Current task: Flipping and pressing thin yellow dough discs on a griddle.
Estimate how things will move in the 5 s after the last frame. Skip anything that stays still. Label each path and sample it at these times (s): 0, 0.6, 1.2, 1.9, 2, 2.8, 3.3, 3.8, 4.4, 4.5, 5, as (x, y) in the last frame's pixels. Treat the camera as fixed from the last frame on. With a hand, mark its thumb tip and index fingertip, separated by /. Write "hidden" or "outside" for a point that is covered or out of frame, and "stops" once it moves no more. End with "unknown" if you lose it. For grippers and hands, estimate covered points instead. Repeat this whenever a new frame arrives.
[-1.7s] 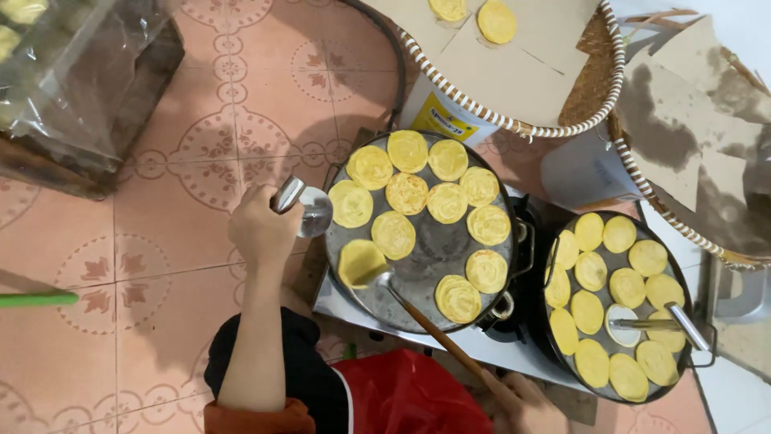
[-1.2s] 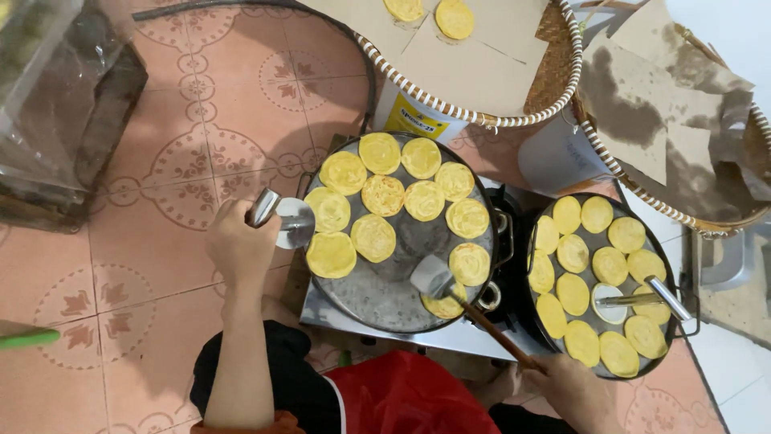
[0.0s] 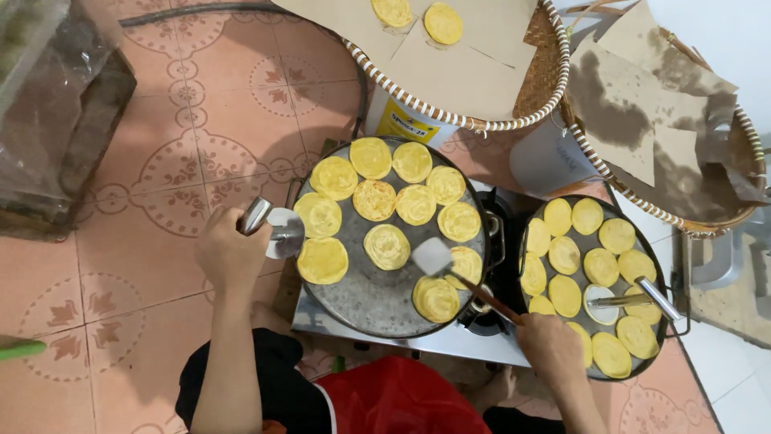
metal spatula with wooden handle: (470, 286) (471, 227) (484, 229) (470, 225) (478, 220) (451, 255) (461, 290) (499, 170) (468, 195) (480, 195) (429, 302)
yellow dough disc: (387, 247) (421, 165) (408, 159) (408, 159) (408, 159) (399, 184) (345, 273) (345, 273) (345, 273) (345, 273) (359, 269)
yellow dough disc: (375, 200) (375, 200) (375, 200) (375, 200) (375, 200) (375, 200) (375, 200) (375, 200) (418, 119) (448, 49) (433, 44)
yellow dough disc: (416, 204) (416, 204) (416, 204) (416, 204) (416, 204) (416, 204) (416, 204) (487, 74) (470, 32) stops
right hand: (517, 326)/(518, 328) (536, 284)/(532, 269) (508, 289)/(508, 275) (493, 274)/(497, 260) (497, 265)/(499, 252) (481, 320)/(478, 303) (497, 318)/(500, 318) (535, 247)/(533, 235) (505, 250)/(506, 236) (522, 241)/(521, 233) (491, 335)/(486, 321)

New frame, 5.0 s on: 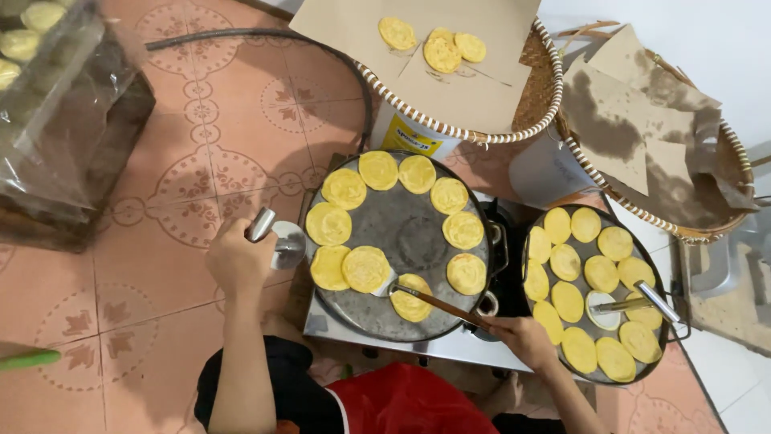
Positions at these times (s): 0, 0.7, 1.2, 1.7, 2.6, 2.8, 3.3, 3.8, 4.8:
metal spatula with wooden handle: (434, 301) (445, 319) (431, 278) (456, 310) (474, 329) (484, 327) (525, 246) (499, 276) (499, 251)
steel dough press with T-handle: (276, 237) (281, 242) (284, 244) (277, 245) (284, 246) (285, 247) (284, 255) (282, 252) (278, 254)
yellow dough disc: (464, 230) (464, 230) (464, 230) (464, 230) (464, 230) (464, 230) (464, 230) (461, 231) (418, 47)
yellow dough disc: (466, 274) (466, 274) (466, 274) (466, 274) (466, 274) (468, 266) (494, 176) (425, 49) hidden
yellow dough disc: (411, 298) (390, 256) (390, 219) (405, 29) stops
yellow dough disc: (366, 269) (453, 74) stops
left hand: (270, 232)/(255, 228) (273, 235)/(260, 233) (274, 237)/(261, 234) (267, 236)/(256, 232) (275, 239)/(263, 234) (275, 241)/(263, 236) (274, 244)/(262, 240) stops
right hand: (494, 331)/(489, 318) (504, 361)/(495, 351) (461, 331)/(460, 316) (496, 361)/(490, 335) (517, 383)/(514, 369) (515, 388)/(513, 362) (559, 311)/(559, 292) (533, 300)/(542, 307) (540, 307)/(539, 293)

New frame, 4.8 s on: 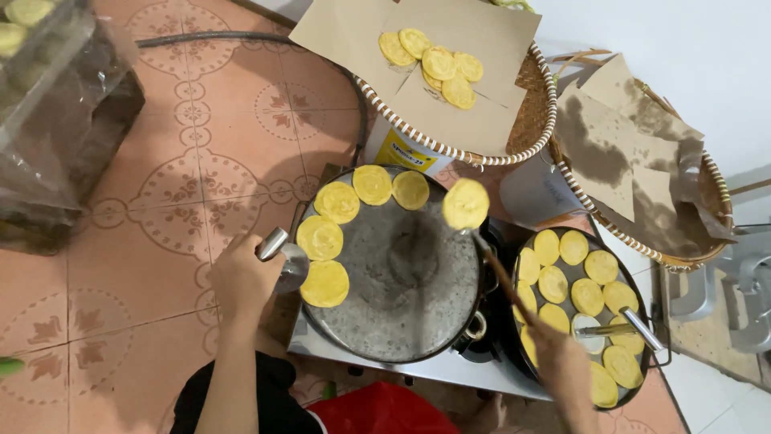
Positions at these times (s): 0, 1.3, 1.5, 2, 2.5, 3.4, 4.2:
metal spatula with wooden handle: (496, 268) (468, 214) (427, 259) (425, 249) (431, 259) (444, 289) (432, 285)
yellow dough disc: (337, 203) (337, 203) (337, 203) (337, 203) (337, 203) (337, 203) (376, 52)
yellow dough disc: (411, 189) (498, 58) (466, 78) stops
yellow dough disc: (465, 205) (483, 77) stops
right hand: (535, 325)/(534, 311) (530, 266)/(525, 255) (461, 298)/(457, 286) (453, 314)/(439, 287) (469, 304)/(471, 286) (478, 332)/(479, 316) (487, 338)/(490, 317)

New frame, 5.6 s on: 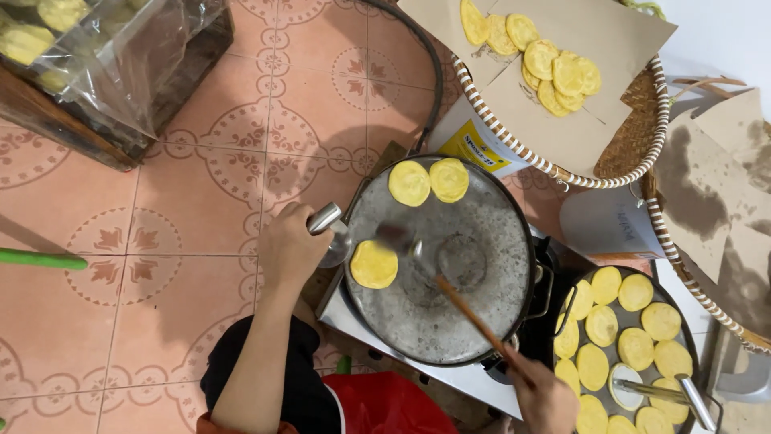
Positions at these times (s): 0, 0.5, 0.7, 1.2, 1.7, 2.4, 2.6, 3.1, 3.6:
metal spatula with wooden handle: (448, 289) (465, 299) (436, 309) (505, 421) outside outside outside outside outside
steel dough press with T-handle: (330, 233) (330, 231) (334, 231) (430, 261) (447, 248) stops
steel dough press with T-handle: (658, 393) (658, 393) (658, 393) (658, 393) (658, 393) (638, 378) (641, 379) (632, 377) (629, 376)
large round griddle: (437, 260) (437, 260) (437, 260) (402, 243) (399, 225) stops
yellow dough disc: (373, 264) (373, 264) (373, 264) (379, 224) (460, 261) hidden hidden hidden hidden
yellow dough disc: (410, 183) (410, 183) (410, 183) (408, 190) (489, 233) hidden hidden hidden hidden
left hand: (324, 227)/(314, 220) (322, 224)/(312, 219) (326, 222)/(316, 215) (429, 245)/(426, 237) (550, 293)/(566, 271) (651, 376)/(657, 366) (655, 377)/(657, 366) (647, 376)/(650, 363) (641, 371)/(646, 359)
right hand: (502, 366)/(506, 343) (511, 369)/(515, 351) (487, 377)/(489, 362) outside outside outside outside outside outside

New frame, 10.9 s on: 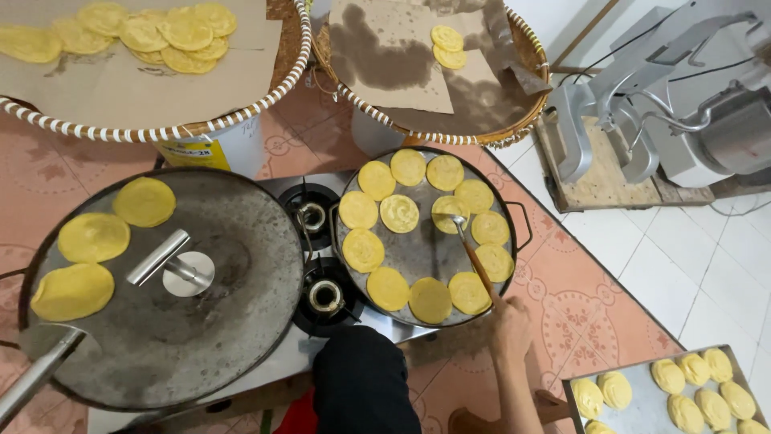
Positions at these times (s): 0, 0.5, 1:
metal spatula with wooden handle: (473, 257) (473, 245) (447, 243)
right hand: (500, 309)/(494, 292) (489, 292)/(490, 281) (465, 286)/(465, 277)

